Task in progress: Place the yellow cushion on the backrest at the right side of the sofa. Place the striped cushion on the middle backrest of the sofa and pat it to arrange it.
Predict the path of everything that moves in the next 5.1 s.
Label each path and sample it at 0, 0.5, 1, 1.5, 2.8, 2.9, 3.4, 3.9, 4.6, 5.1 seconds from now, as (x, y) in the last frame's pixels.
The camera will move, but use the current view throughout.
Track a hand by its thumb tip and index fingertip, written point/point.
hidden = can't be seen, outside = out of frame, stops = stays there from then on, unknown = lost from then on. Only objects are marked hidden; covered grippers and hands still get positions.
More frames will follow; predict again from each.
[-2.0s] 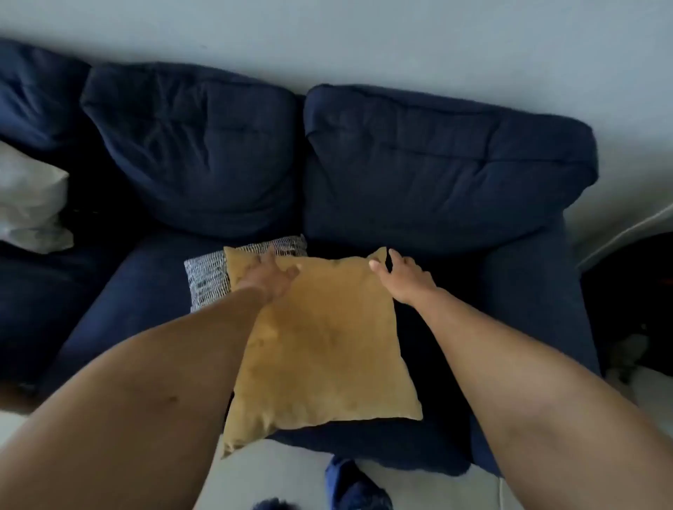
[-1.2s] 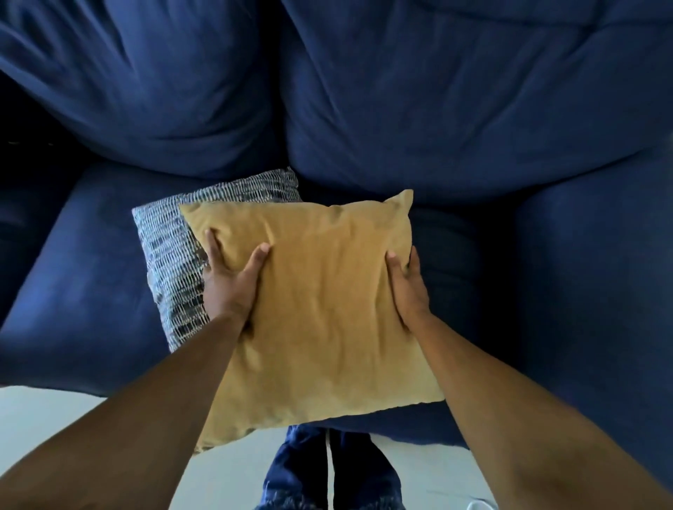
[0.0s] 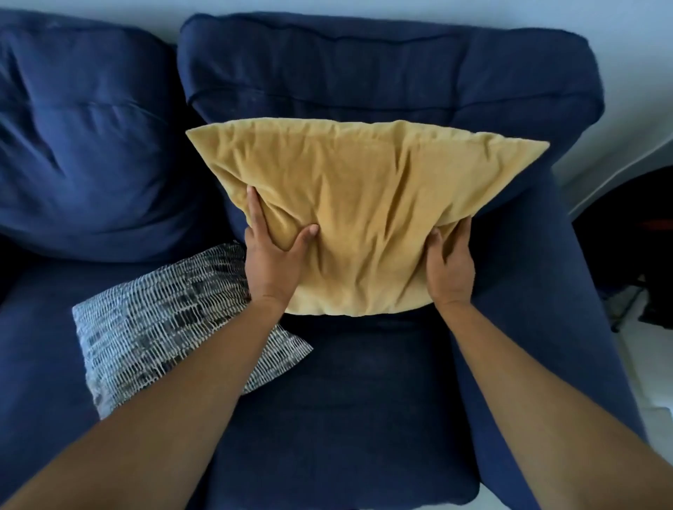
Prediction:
yellow cushion: (364, 213) (360, 236) stops
black and white striped cushion: (177, 326) (177, 326) (177, 326) (176, 348) (139, 365) (136, 366) (70, 291) (92, 243) (53, 220) (39, 220)
left hand: (315, 225)/(247, 188) (312, 243)/(250, 213) (221, 276)/(207, 263) (136, 310)/(111, 297) (61, 340)/(46, 325) (75, 320)/(65, 302) (15, 289)/outside (26, 237)/outside outside outside
right hand: (434, 229)/(468, 210) (426, 253)/(461, 234) (309, 276)/(307, 255) (218, 288)/(240, 283) (200, 340)/(247, 336) (190, 339)/(236, 334) (112, 277)/(136, 245) (139, 240)/(189, 213) (108, 178)/(137, 174) (105, 166)/(114, 166)

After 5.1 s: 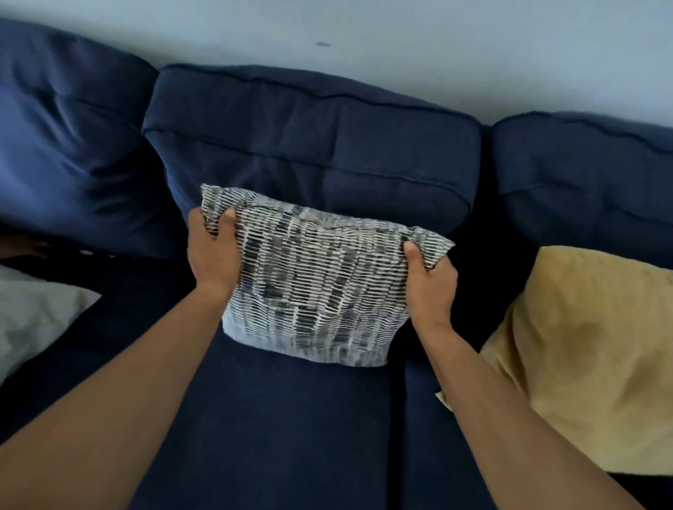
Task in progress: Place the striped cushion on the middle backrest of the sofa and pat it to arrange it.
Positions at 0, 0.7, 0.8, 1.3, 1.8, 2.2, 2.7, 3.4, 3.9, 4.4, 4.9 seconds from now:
left hand: (227, 211)/(223, 213) (220, 199)/(218, 178) (217, 193)/(217, 177) (303, 249)/(301, 210) (278, 243)/(262, 205) (259, 263)/(243, 229) (265, 235)/(253, 202) (244, 214)/(223, 182) (206, 188)/(206, 162) (310, 262)/(314, 226) (275, 238)/(259, 202)
right hand: (409, 243)/(415, 244) (437, 243)/(438, 253) (444, 241)/(443, 251) (343, 257)/(367, 219) (352, 266)/(375, 232) (376, 284)/(397, 253) (384, 258)/(403, 225) (400, 252)/(429, 222) (432, 231)/(428, 217) (336, 268)/(343, 229) (398, 266)/(421, 233)

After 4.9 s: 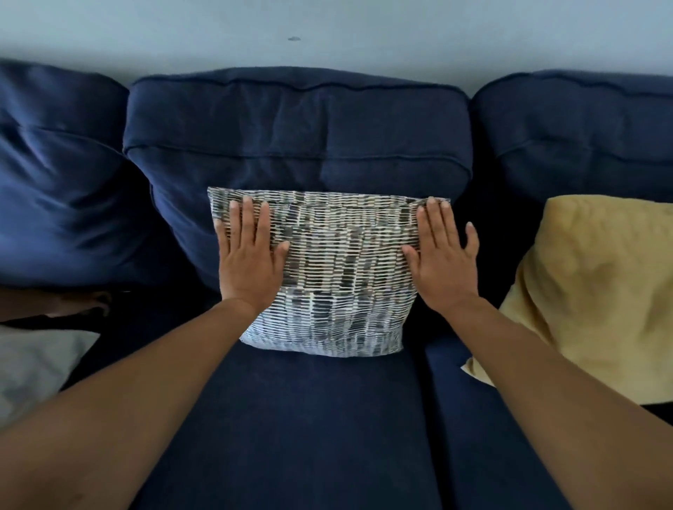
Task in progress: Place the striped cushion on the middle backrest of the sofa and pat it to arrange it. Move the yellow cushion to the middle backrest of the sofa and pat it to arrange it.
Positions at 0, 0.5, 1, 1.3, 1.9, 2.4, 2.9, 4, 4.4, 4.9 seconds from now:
yellow cushion: (605, 298) (605, 298) (605, 298) (603, 297) (604, 276) (581, 287) (586, 285) (555, 266) (563, 270) (588, 277)
black and white striped cushion: (331, 270) (316, 273) stops
left hand: (282, 238)/(259, 205) (412, 244)/(403, 212) (645, 235)/(583, 194) (666, 229)/(592, 200) (646, 215)/(617, 176) (624, 220)/(585, 184) outside (577, 251)/(555, 215) (648, 299)/(630, 260) outside
right hand: (408, 244)/(425, 209) (513, 245)/(516, 223) outside outside outside outside outside outside (670, 303)/outside outside

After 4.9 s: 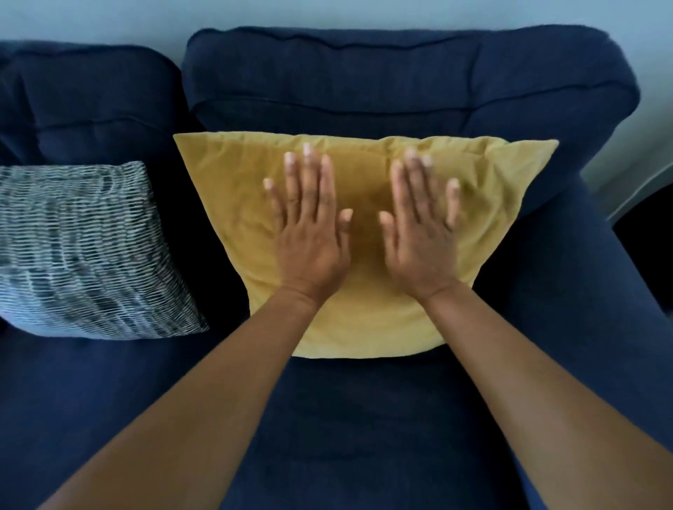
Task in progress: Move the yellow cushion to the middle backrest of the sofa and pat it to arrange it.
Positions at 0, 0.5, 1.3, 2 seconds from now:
left hand: (343, 205)/(317, 159) (278, 182)/(240, 140) (353, 202)/(330, 157) (338, 233)/(315, 189)
right hand: (388, 210)/(405, 164) (435, 180)/(469, 140) (384, 210)/(396, 161) (364, 241)/(370, 193)

